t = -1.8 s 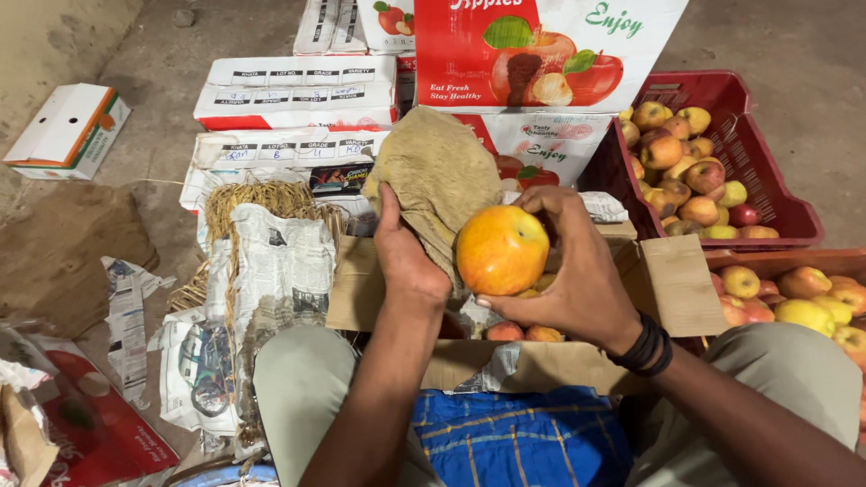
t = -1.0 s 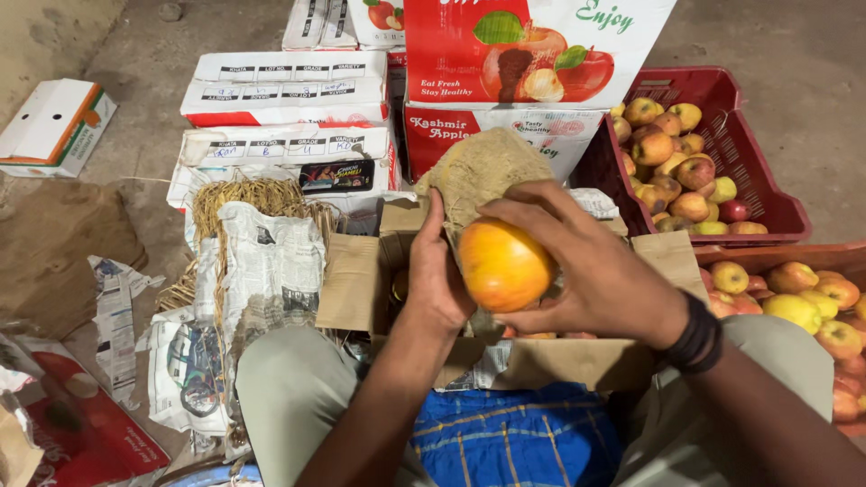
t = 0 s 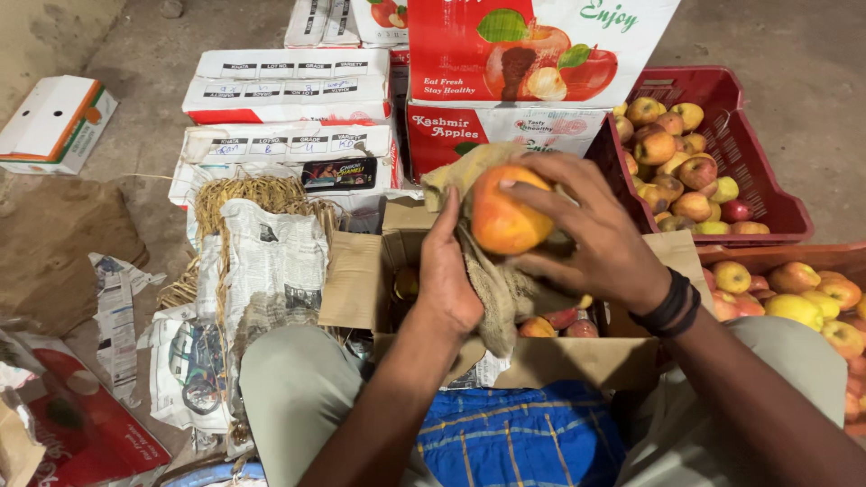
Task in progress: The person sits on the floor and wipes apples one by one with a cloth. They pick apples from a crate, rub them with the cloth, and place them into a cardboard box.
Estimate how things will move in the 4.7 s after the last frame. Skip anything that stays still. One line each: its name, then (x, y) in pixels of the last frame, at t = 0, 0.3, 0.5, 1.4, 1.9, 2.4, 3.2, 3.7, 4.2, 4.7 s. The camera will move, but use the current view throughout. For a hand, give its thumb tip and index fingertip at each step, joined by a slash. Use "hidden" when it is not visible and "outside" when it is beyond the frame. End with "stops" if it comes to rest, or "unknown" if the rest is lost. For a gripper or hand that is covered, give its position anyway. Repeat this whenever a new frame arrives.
large yellow-red apple: (511, 210) (506, 238) (511, 201) (518, 237) (526, 234) (492, 232) (519, 225) (525, 212) (518, 270) (512, 238)
beige wiping cloth: (490, 257) (473, 204) (485, 251) (484, 217) (494, 257) (468, 196) (481, 229) (490, 242) (475, 196) (484, 201)
left hand: (446, 189)/(494, 185) (445, 188)/(487, 184) (446, 187)/(499, 183) (465, 188)/(511, 188) (477, 212)/(512, 205) (430, 195)/(488, 190) (456, 198)/(506, 196) (468, 206)/(491, 195) (447, 192)/(495, 188) (457, 197)/(508, 198)
right hand: (511, 265)/(507, 176) (512, 282)/(501, 187) (508, 255)/(505, 177) (523, 285)/(518, 167) (518, 277)/(500, 198) (492, 268)/(510, 188) (515, 273)/(512, 181) (528, 255)/(495, 187) (520, 324)/(482, 239) (515, 283)/(507, 188)

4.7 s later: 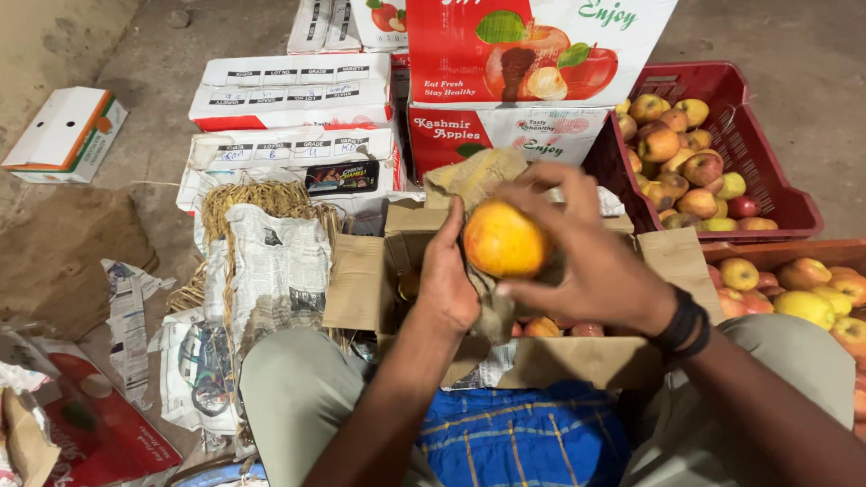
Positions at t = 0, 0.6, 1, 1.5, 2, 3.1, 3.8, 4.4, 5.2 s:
large yellow-red apple: (505, 239) (524, 198) (567, 173) (520, 232) (515, 238) (519, 233) (514, 242) (511, 250) (518, 226)
beige wiping cloth: (480, 203) (497, 249) (498, 225) (496, 236) (487, 210) (483, 216) (488, 211) (484, 207) (462, 210)
left hand: (454, 199)/(505, 200) (467, 198)/(514, 199) (459, 194)/(505, 191) (459, 191)/(513, 190) (459, 192)/(508, 196) (464, 194)/(516, 195) (466, 202)/(509, 202) (461, 200)/(504, 206) (429, 193)/(474, 179)
right hand: (509, 284)/(498, 190) (523, 244)/(525, 160) (546, 230)/(584, 128) (521, 281)/(522, 179) (523, 292)/(514, 186) (523, 286)/(516, 182) (522, 287)/(513, 191) (514, 299)/(513, 196) (519, 279)/(537, 174)

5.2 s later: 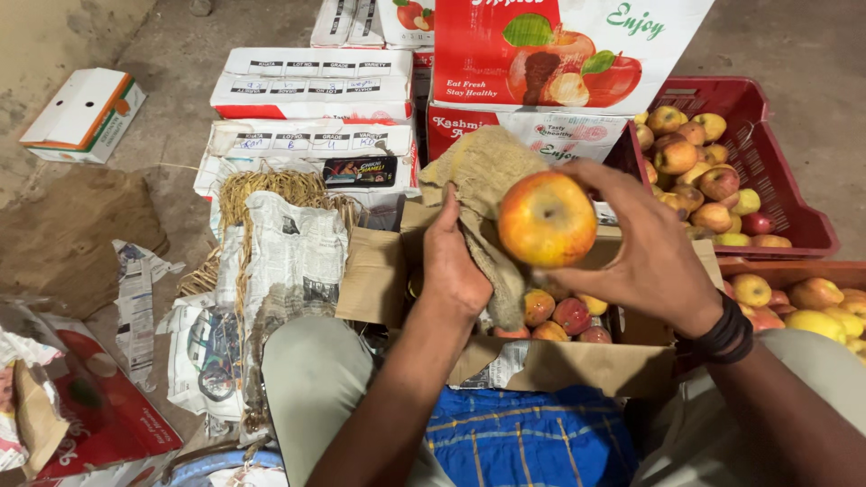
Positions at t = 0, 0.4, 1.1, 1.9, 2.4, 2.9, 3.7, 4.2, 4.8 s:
large yellow-red apple: (547, 219) (531, 236) (542, 256) (549, 208) (598, 169) (579, 186) (544, 214) (554, 224) (547, 250)
beige wiping cloth: (484, 203) (517, 231) (512, 205) (497, 201) (500, 207) (529, 240) (520, 250) (525, 266) (531, 263)
left hand: (453, 185)/(497, 173) (483, 197)/(534, 201) (489, 193)/(529, 198) (484, 192)/(506, 188) (448, 180)/(494, 171) (478, 193)/(534, 187) (477, 183)/(530, 186) (491, 196)/(539, 203) (493, 201)/(538, 212)
right hand: (545, 272)/(569, 167) (538, 279)/(546, 176) (545, 301)/(532, 202) (539, 253)/(564, 161) (598, 205)/(615, 125) (570, 242)/(593, 134) (552, 274)/(558, 161) (554, 265)/(556, 179) (550, 286)/(536, 201)

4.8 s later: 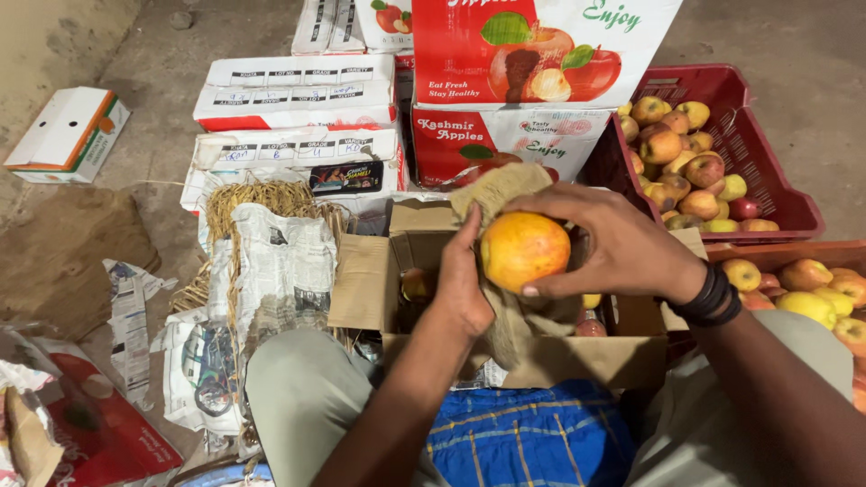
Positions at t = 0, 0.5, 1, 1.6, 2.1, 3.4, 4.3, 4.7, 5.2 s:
large yellow-red apple: (525, 252) (531, 242) (520, 230) (520, 231) (537, 183) (555, 198) (505, 236) (514, 234) (521, 271)
beige wiping cloth: (514, 264) (511, 263) (500, 258) (481, 226) (505, 249) (503, 243) (490, 227) (486, 237) (476, 219)
left hand: (472, 204)/(519, 212) (475, 206)/(521, 208) (462, 198)/(512, 202) (447, 190)/(491, 185) (462, 193)/(511, 191) (472, 202)/(519, 200) (462, 204)/(508, 202) (465, 205)/(513, 207) (447, 202)/(492, 198)
right hand: (530, 287)/(511, 204) (539, 283)/(523, 192) (525, 274)/(515, 183) (528, 278)/(535, 179) (535, 240)/(557, 149) (539, 248)/(526, 167) (521, 290)/(496, 212) (523, 279)/(508, 185) (534, 312)/(496, 234)

